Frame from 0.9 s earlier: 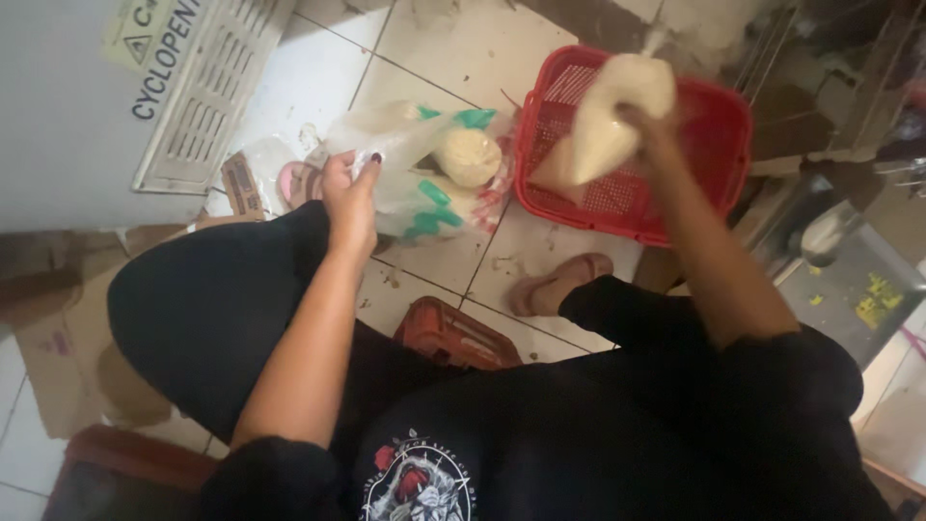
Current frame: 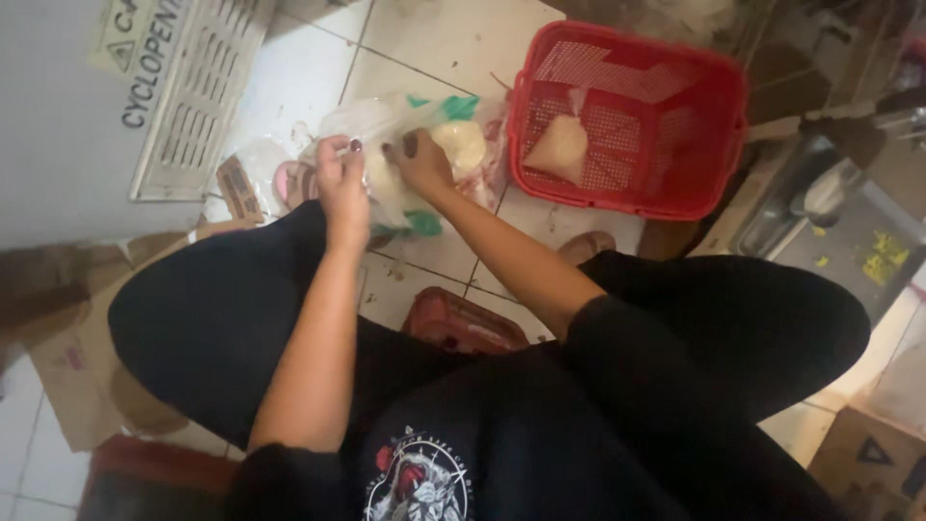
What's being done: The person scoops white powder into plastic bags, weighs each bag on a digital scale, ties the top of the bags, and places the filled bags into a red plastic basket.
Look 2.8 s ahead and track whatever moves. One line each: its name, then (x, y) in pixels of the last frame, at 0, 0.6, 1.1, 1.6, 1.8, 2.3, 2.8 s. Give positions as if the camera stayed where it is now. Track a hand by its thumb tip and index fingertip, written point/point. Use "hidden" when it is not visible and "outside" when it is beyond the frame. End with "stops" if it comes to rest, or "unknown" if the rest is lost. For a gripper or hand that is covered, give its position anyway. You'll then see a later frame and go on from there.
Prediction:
tied plastic bag of pale powder: (560, 148) (568, 140) (566, 144) (516, 98) (424, 160) (409, 176) (409, 176)
translucent carrier bag with green and red print: (420, 162) (423, 145) (413, 144) (409, 157) (411, 165) (412, 173) (392, 179)
left hand: (359, 151)/(355, 146) (359, 154)/(356, 152) (360, 150)/(357, 150) (357, 136)/(352, 135) (359, 135)/(354, 136) (354, 136)/(349, 138) (337, 159)/(332, 156)
right hand: (385, 152)/(407, 139) (564, 136)/(586, 121) (565, 144)/(580, 124) (524, 115)/(532, 66) (450, 167)/(452, 131) (549, 193)/(531, 170) (446, 168)/(443, 169)

